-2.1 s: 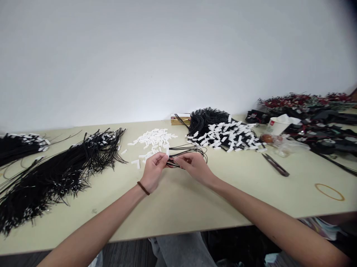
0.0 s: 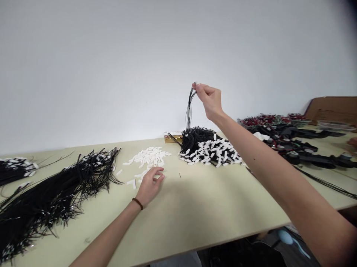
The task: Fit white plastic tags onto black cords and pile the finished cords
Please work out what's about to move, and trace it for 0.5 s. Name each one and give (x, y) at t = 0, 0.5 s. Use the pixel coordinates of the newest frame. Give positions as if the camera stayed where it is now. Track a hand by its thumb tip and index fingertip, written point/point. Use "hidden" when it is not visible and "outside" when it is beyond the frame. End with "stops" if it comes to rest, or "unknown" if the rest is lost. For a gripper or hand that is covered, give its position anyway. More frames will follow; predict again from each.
bunch of black cords with white tags: (190, 105) (190, 140)
right hand: (195, 87)/(192, 90) (188, 144)/(191, 143)

